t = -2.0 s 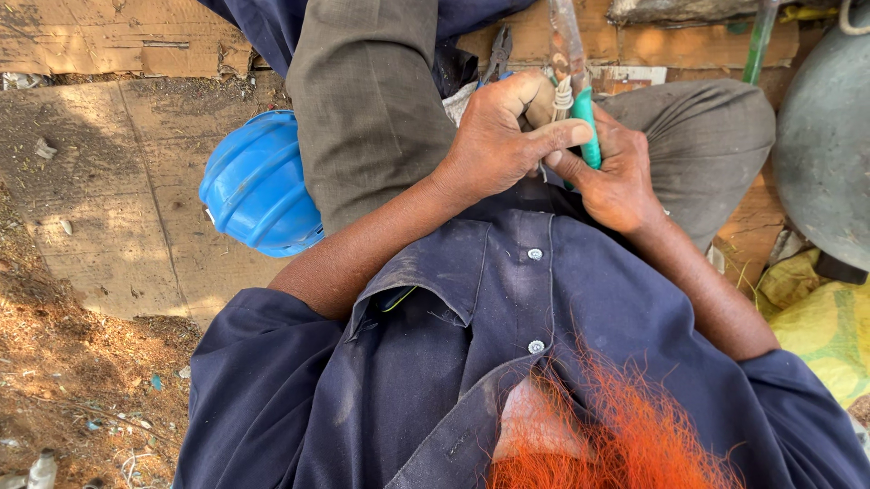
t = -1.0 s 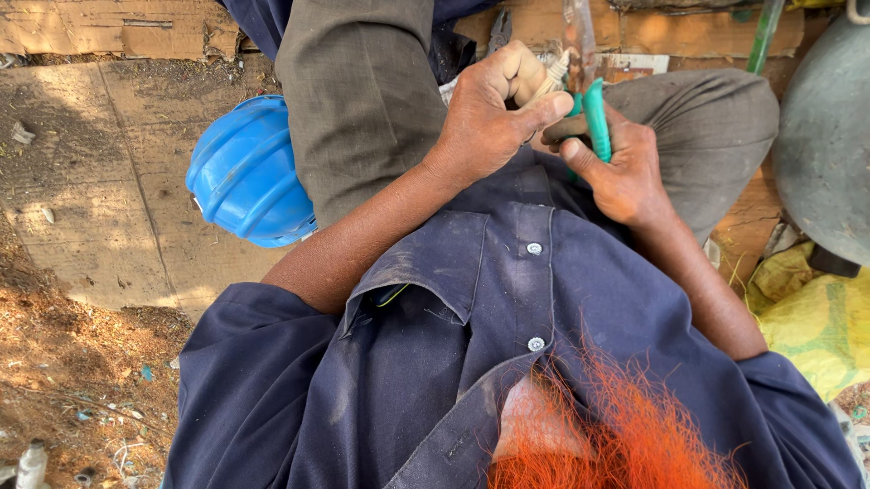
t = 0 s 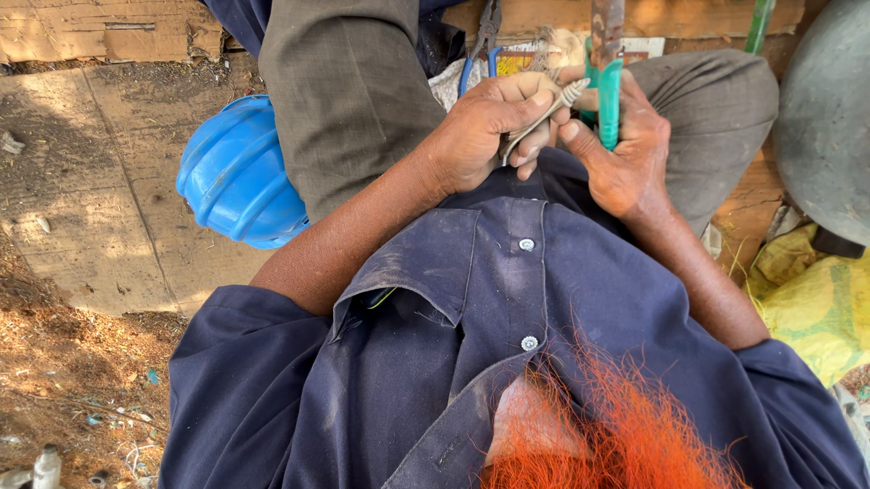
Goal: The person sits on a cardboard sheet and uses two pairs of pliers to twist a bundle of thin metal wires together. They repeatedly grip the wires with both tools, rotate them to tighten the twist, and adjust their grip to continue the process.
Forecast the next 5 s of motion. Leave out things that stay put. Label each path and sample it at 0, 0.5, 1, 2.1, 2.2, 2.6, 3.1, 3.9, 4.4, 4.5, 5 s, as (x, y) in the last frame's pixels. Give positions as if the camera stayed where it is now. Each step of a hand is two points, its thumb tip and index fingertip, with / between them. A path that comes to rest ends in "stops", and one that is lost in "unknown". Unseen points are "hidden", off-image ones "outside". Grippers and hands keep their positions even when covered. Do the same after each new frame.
green-handled pliers: (608, 68) (621, 58) (603, 59) (601, 60) (602, 60) (605, 56) (611, 57) (608, 56) (592, 121) (583, 124) (574, 129)
bundle of thin white wires: (548, 114) (545, 118) (538, 121) (541, 117) (542, 119) (542, 117) (550, 112) (543, 133) (518, 43) (521, 39) (519, 33)
left hand: (542, 92)/(564, 103) (541, 89)/(559, 119) (544, 97)/(560, 127) (548, 96)/(551, 141) (547, 98)/(552, 139) (507, 52)/(506, 78) (492, 61)/(484, 73) (554, 106)/(549, 134) (520, 40)/(517, 42) (522, 39)/(518, 38) (525, 39)/(517, 48)
right hand: (559, 124)/(569, 99) (572, 104)/(574, 83) (571, 107)/(562, 95) (579, 113)/(575, 107) (575, 110)/(573, 110) (578, 111)/(576, 103) (589, 109)/(587, 99) (565, 111)/(568, 84) (571, 174)/(576, 134) (566, 176)/(569, 139) (561, 182)/(570, 166)

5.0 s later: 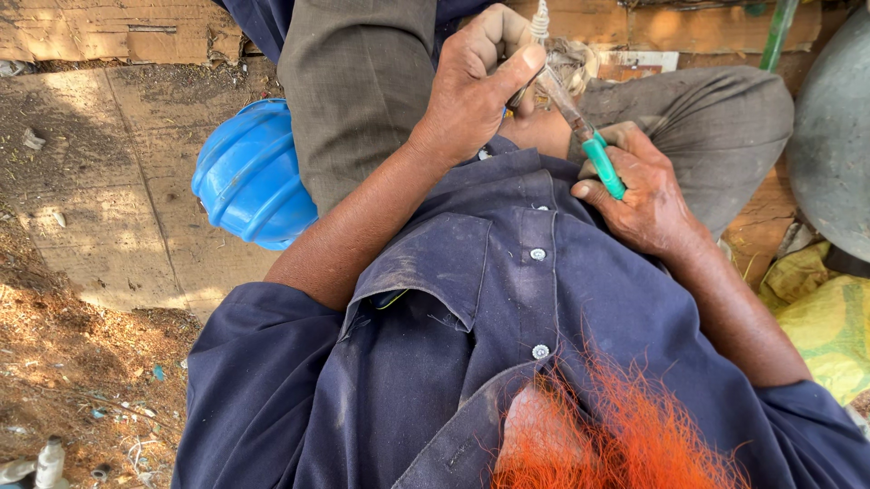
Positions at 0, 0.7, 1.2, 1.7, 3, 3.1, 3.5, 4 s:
green-handled pliers: (589, 139) (646, 142) (653, 146) (672, 159) (689, 179) (676, 167) (605, 130) (575, 113)
blue-handled pliers: (496, 66) (496, 66) (519, 64) (666, 99) (628, 175) (620, 165) (593, 130) (566, 98)
bundle of thin white wires: (537, 43) (580, 66) (591, 73) (602, 74) (608, 109) (599, 105) (565, 53) (551, 61)
left hand: (543, 50)/(534, 59) (481, 67)/(468, 57) (479, 67)/(472, 60) (531, 126)/(552, 101) (553, 176)/(552, 157) (552, 170)/(547, 152) (539, 148)/(538, 126) (540, 122)/(540, 112)
right hand: (575, 190)/(584, 175) (631, 188)/(644, 150) (638, 195)/(652, 157) (663, 218)/(664, 185) (676, 247)/(690, 196) (662, 230)/(702, 163) (599, 192)/(621, 129) (583, 175)/(595, 130)

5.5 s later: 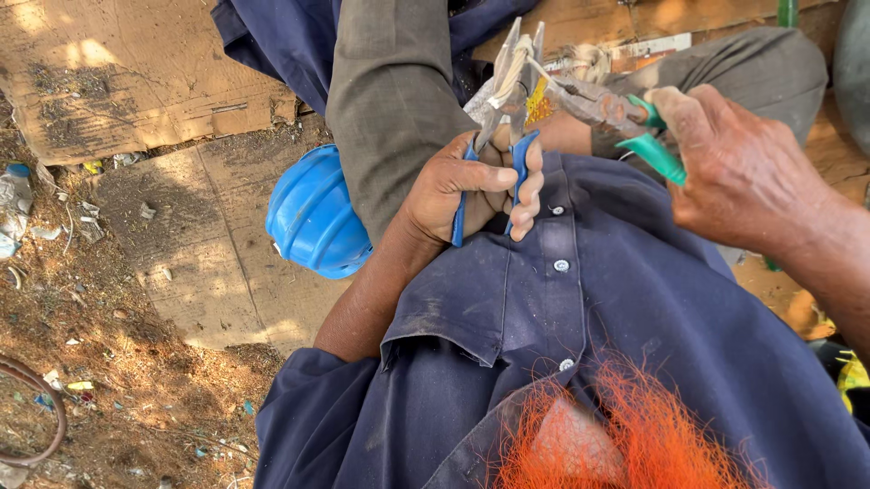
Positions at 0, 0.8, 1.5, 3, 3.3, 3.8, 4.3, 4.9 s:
green-handled pliers: (633, 124) (637, 83) (591, 101) (582, 86) (572, 98) (605, 123) (625, 164) (685, 184)
blue-handled pliers: (500, 130) (500, 142) (495, 100) (492, 102) (479, 109) (485, 119) (475, 119) (454, 188)
bundle of thin white wires: (514, 71) (523, 70) (510, 25) (542, 9) (532, 39) (557, 67) (559, 78) (562, 190)
left hand: (509, 175)/(535, 161) (495, 174)/(525, 183) (511, 121)/(524, 126) (519, 126)/(516, 132) (496, 144)/(497, 142) (482, 150)/(477, 132) (445, 145)/(450, 111) (441, 234)/(450, 216)
right hand: (671, 163)/(659, 97) (666, 94)/(637, 39) (593, 156)/(623, 84) (573, 154)/(591, 99) (574, 161)/(585, 104) (608, 190)/(603, 145) (651, 223)/(627, 204) (752, 230)/(683, 219)

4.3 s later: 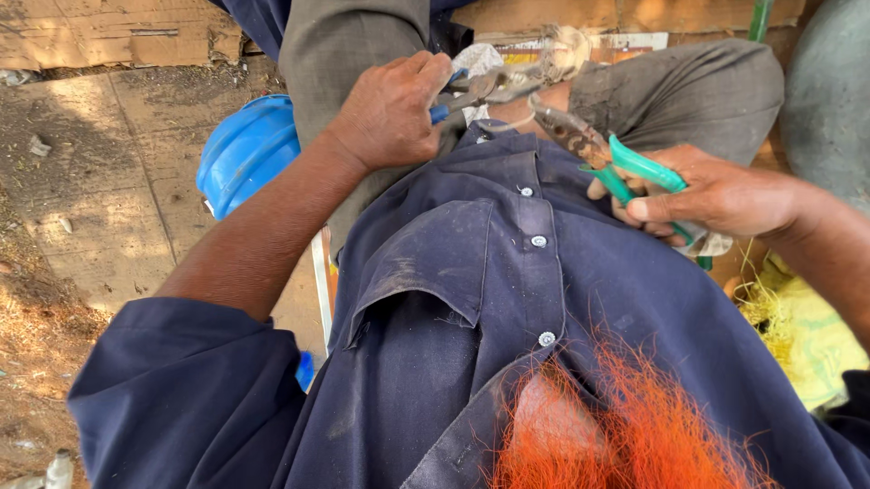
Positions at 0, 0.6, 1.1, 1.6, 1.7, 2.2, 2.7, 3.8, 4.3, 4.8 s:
green-handled pliers: (606, 158) (663, 181) (669, 81) (648, 92) (650, 96) (681, 13) (664, 30) (642, 151) (609, 111) (596, 81)
blue-handled pliers: (466, 92) (450, 159) outside (538, 15) (509, 12) (524, 42) (523, 39) (446, 75) (447, 72) (473, 84)
bundle of thin white wires: (557, 61) (555, 174) outside outside outside outside outside (540, 66) (529, 29) (545, 17)
left hand: (431, 117)/(442, 80) (432, 206)/(441, 188) (600, 47)/(607, 10) (548, 90)/(555, 69) (533, 84)/(537, 69) (539, 107)/(546, 100) (538, 105)/(541, 96) (405, 106)/(411, 71) (443, 119)/(431, 92) (463, 134)/(446, 86)
right hand: (627, 217)/(602, 197) (722, 228)/(655, 215) (703, 163)/(628, 170) (678, 177)/(634, 189) (639, 180)/(610, 162) (663, 96)/(685, 29) (642, 106)/(663, 56) (713, 172)/(686, 215) (605, 176)/(614, 121) (589, 142)/(607, 90)

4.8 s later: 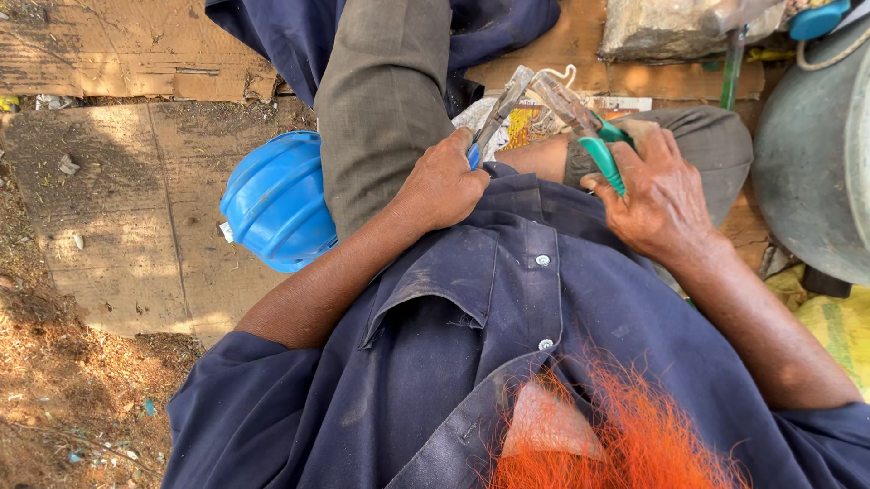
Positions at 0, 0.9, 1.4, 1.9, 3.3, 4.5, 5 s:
green-handled pliers: (594, 134) (619, 142) (585, 161) (593, 161) (638, 107) (615, 131) (609, 155)
blue-handled pliers: (487, 133) (498, 149) (521, 97) (502, 81) (491, 139) (490, 186) (500, 183)
bundle of thin white wires: (551, 82) (577, 130) (601, 88) (584, 74) (550, 92) (533, 141) (540, 156)
left hand: (477, 175)/(462, 134) (485, 196)/(485, 179) (509, 127)/(507, 96) (496, 105)/(506, 60) (493, 173)/(490, 173) (453, 199)/(467, 175) (469, 207)/(471, 196)
right hand: (588, 185)/(603, 142) (626, 188)/(626, 199) (614, 201)/(602, 230) (630, 199)/(612, 233) (629, 141)/(672, 128) (639, 172)/(655, 149) (640, 208)/(667, 175)

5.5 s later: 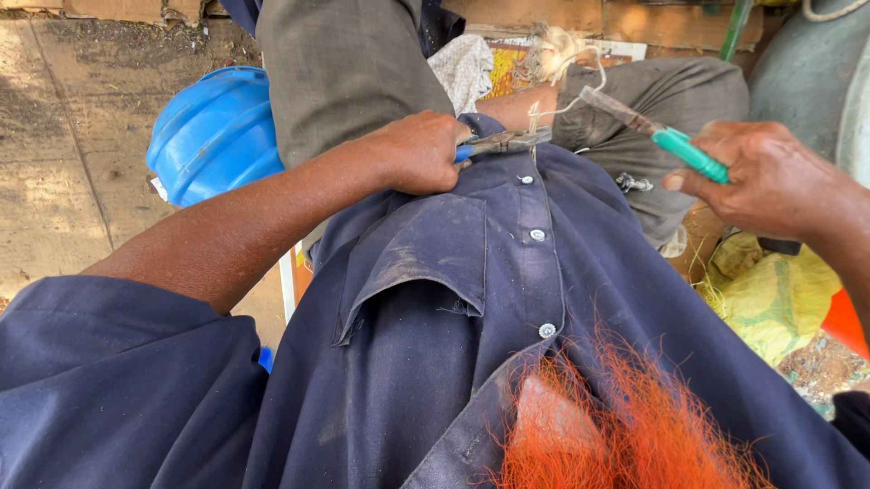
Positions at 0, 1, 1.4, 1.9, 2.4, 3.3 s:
green-handled pliers: (658, 134) (556, 101) (600, 141) (652, 125) (564, 83) (646, 100)
bundle of thin white wires: (551, 109) (527, 125) (516, 125) (542, 102) (517, 105) (539, 101)
right hand: (667, 181)/(707, 175) (586, 146)/(600, 118) (627, 203)/(641, 171) (656, 175)/(694, 180) (586, 124)/(601, 99) (646, 149)/(681, 133)

